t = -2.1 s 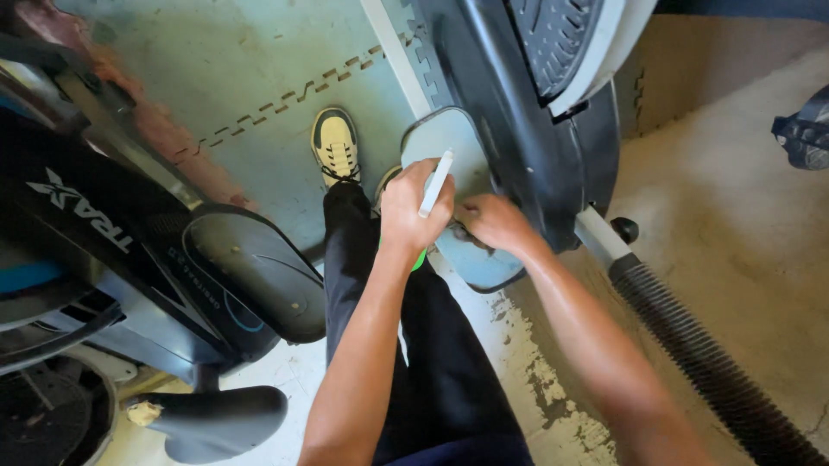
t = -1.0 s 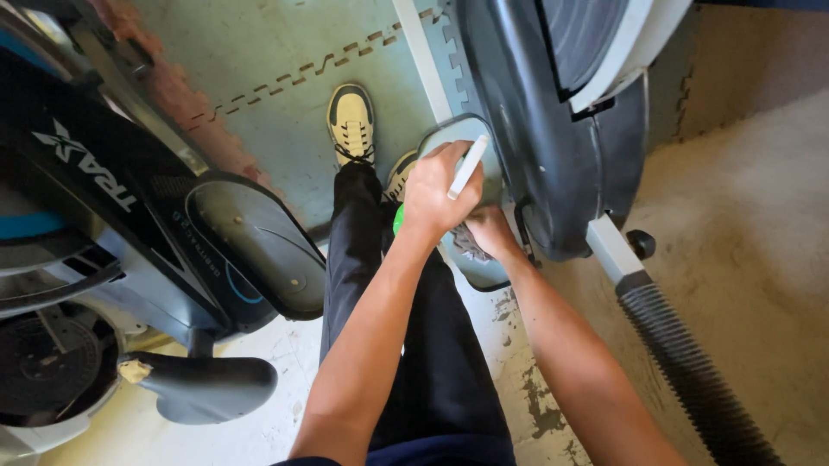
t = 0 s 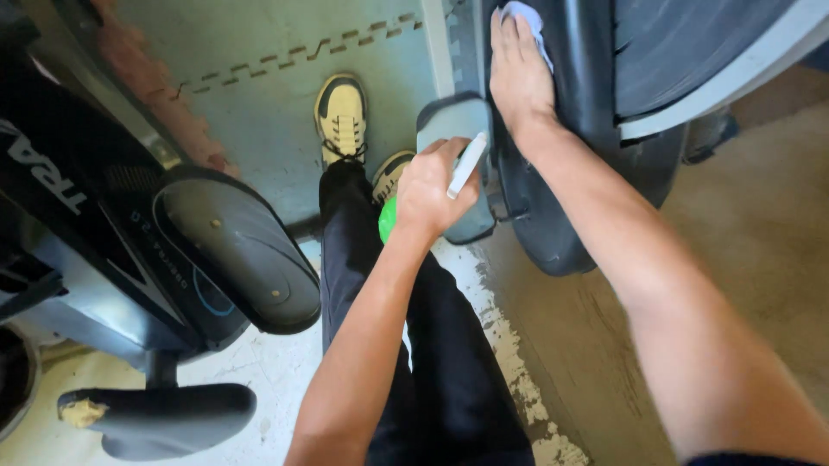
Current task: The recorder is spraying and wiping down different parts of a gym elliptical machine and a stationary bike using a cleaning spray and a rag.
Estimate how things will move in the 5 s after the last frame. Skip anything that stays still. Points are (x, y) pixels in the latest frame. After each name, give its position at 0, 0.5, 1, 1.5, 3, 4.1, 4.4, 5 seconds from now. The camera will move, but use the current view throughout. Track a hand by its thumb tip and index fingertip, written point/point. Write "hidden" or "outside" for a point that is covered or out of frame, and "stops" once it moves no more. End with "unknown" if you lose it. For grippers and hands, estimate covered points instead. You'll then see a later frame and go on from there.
green spray bottle with white trigger head: (425, 194) (417, 190) (425, 202) (465, 209) (427, 164) (416, 176) stops
dirty white rag: (527, 31) (529, 177) (525, 143) (556, 184) (525, 158) (520, 126) (521, 38) (531, 188)
light blue elliptical foot pedal: (455, 166) (446, 115) (437, 81) (435, 81) (435, 81) (435, 81) (433, 82) (446, 94)
left hand: (471, 166)/(472, 146) (465, 165)/(465, 142) (472, 181)/(480, 155) (509, 193)/(510, 173) (474, 156)/(471, 113) (461, 172)/(461, 137) (466, 183)/(467, 144) (466, 180)/(470, 141)
right hand: (508, 73)/(502, 36) (529, 202)/(521, 178) (521, 172)/(518, 143) (528, 208)/(526, 181) (479, 155)/(482, 146) (506, 158)/(506, 132) (504, 56)/(497, 18) (512, 210)/(518, 196)

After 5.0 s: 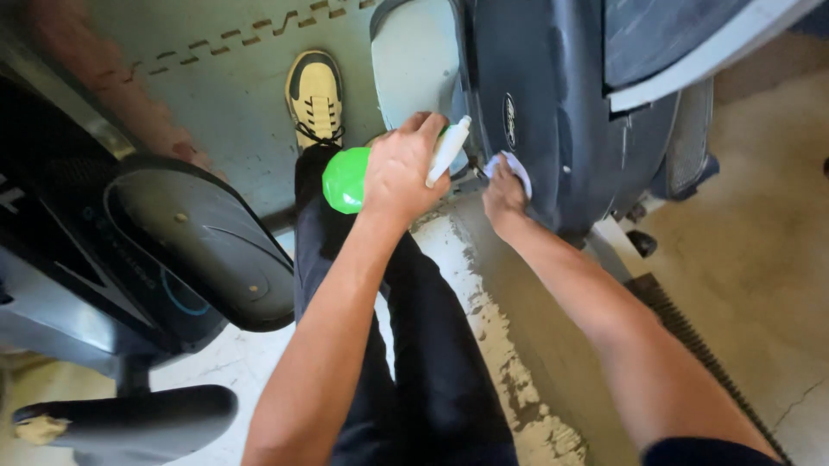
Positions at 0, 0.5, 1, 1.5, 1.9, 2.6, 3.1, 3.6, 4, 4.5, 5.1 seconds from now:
green spray bottle with white trigger head: (389, 168) (411, 196) (407, 193) (441, 192) (512, 214) (569, 205) (620, 196) (645, 177) (588, 270) (533, 309) (532, 255)
dirty white rag: (510, 173) (480, 87) (487, 114) (496, 166) (481, 228) (500, 230) (534, 235) (526, 218) (500, 254) (490, 272) (507, 205)
light blue elliptical foot pedal: (420, 78) (429, 169) stops
left hand: (440, 168)/(442, 126) (456, 191)/(461, 155) (451, 196)/(458, 157) (483, 191)/(498, 160) (544, 222)/(571, 193) (564, 232)/(604, 212) (611, 221)/(641, 207) (630, 201)/(644, 195) (582, 271)/(594, 276) (529, 311)/(540, 308) (532, 258)/(546, 264)
right hand: (492, 196)/(498, 181) (478, 114)/(475, 82) (481, 146)/(479, 123) (486, 190)/(485, 181) (500, 208)/(494, 191) (526, 238)/(519, 217) (557, 238)/(547, 222) (541, 225)/(537, 215) (522, 261)/(519, 249) (493, 284)/(488, 270) (512, 196)/(510, 193)

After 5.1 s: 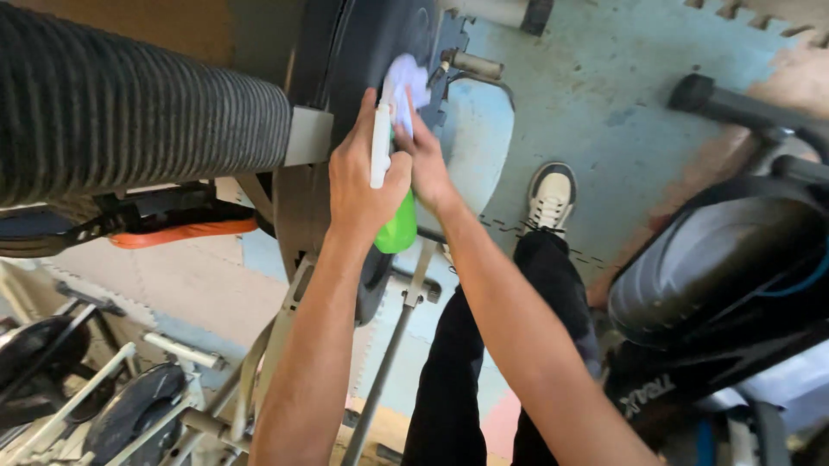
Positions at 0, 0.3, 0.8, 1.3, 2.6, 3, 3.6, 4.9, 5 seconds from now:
green spray bottle with white trigger head: (390, 188) (389, 174) (402, 143) (423, 137) (430, 128) (428, 126) (433, 120) (436, 114) (435, 112)
dirty white rag: (407, 88) (398, 89) (418, 46) (431, 21) outside (424, 8) (435, 29) (461, 47) (474, 52)
left hand: (391, 155)/(374, 98) (391, 149)/(374, 78) (404, 131)/(415, 95) (426, 127)/(440, 97) (440, 121)/(448, 102) (433, 122)/(447, 101) (440, 117)/(450, 94) (441, 114)/(446, 73) (442, 114)/(446, 72)
right hand: (397, 130)/(399, 99) (397, 134)/(398, 96) (413, 80)/(405, 78) (434, 42)/(432, 23) (397, 28)/(373, 23) (425, 19)/(419, 15) (424, 56)/(437, 30) (461, 67)/(462, 55) (478, 66)/(478, 56)

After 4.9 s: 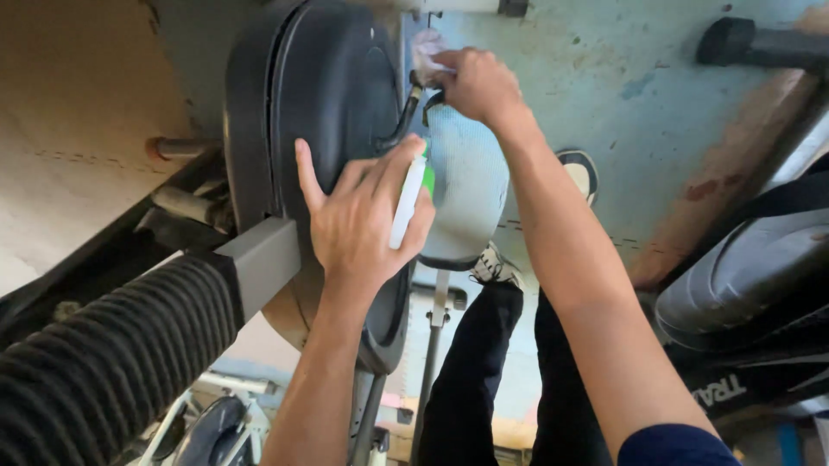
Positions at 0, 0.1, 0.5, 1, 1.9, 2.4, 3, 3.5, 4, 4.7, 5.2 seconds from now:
green spray bottle with white trigger head: (412, 194) (411, 191) (409, 183) (473, 157) (485, 129) (489, 131) (413, 245) (392, 225) (392, 208) (393, 248) (403, 299)
dirty white rag: (430, 57) (447, 58) (416, 60) outside outside (477, 3) (493, 96) (457, 93) (476, 90) (504, 113) (400, 107)
left hand: (420, 191)/(413, 141) (420, 189)/(413, 140) (420, 184)/(411, 134) (478, 166)/(483, 111) (484, 160)/(486, 85) (487, 147)/(483, 89) (425, 240)/(418, 193) (405, 225)/(399, 193) (397, 206)/(396, 170) (396, 243)/(398, 206) (416, 298)/(418, 269)
right hand: (435, 82)/(433, 65) (455, 74)/(453, 60) (431, 76)/(430, 57) (474, 5)/outside (473, 17)/(450, 4) (492, 24)/(467, 10) (506, 106)/(498, 82) (476, 116)/(467, 96) (486, 122)/(479, 96) (506, 133)/(511, 116) (392, 91)/(398, 95)

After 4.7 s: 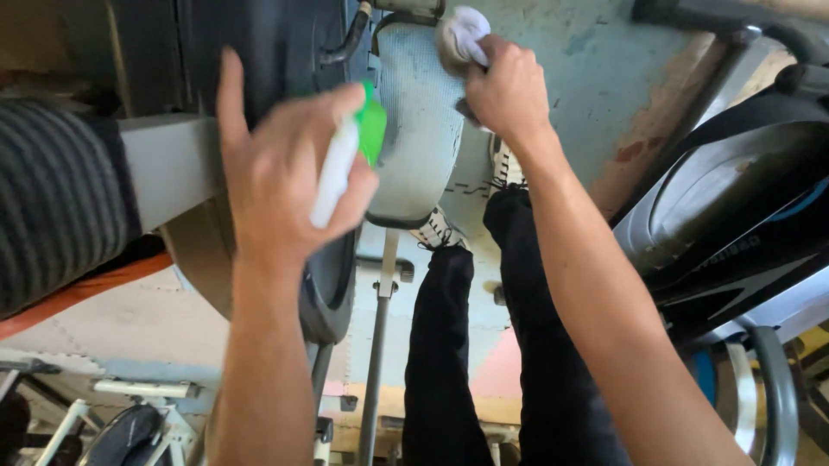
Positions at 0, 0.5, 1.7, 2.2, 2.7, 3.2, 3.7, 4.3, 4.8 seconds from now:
green spray bottle with white trigger head: (350, 149) (360, 221) (335, 359) (304, 443) (314, 433) (291, 457) (304, 446) outside (346, 423)
dirty white rag: (462, 39) (345, 35) (347, 144) (289, 271) (257, 150) (234, 231) (306, 297) (352, 317) (346, 188)
left hand: (353, 144)/(357, 93) (377, 221)/(378, 185) (323, 364)/(323, 321) (303, 433)/(303, 395) (308, 413)/(297, 390) (285, 441)/(274, 418) (300, 425)/(287, 409) (346, 455)/(332, 442) (344, 411)/(335, 394)
right hand: (464, 62)/(469, 44) (336, 11)/(342, 22) (349, 177)/(336, 154) (295, 311)/(266, 286) (275, 223)/(225, 194) (283, 275)/(228, 265) (349, 316)/(304, 321) (379, 339)/(347, 309) (344, 232)/(335, 221)

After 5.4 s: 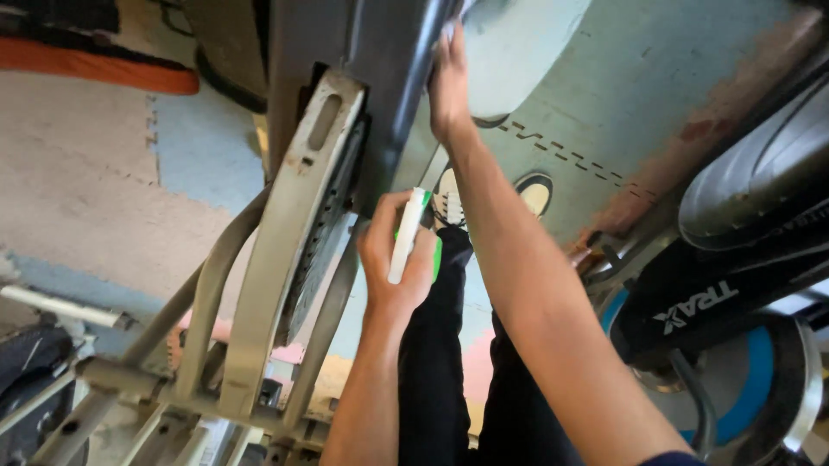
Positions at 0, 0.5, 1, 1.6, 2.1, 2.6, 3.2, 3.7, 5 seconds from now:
green spray bottle with white trigger head: (416, 242) (415, 372) outside hidden hidden hidden hidden outside outside
dirty white rag: (447, 32) (419, 194) (456, 368) outside hidden hidden hidden outside (253, 436)
left hand: (418, 229)/(417, 199) (414, 346)/(403, 314) outside unknown
right hand: (442, 43)/(447, 19) (425, 206)/(414, 178) (500, 402)/(455, 322) unknown

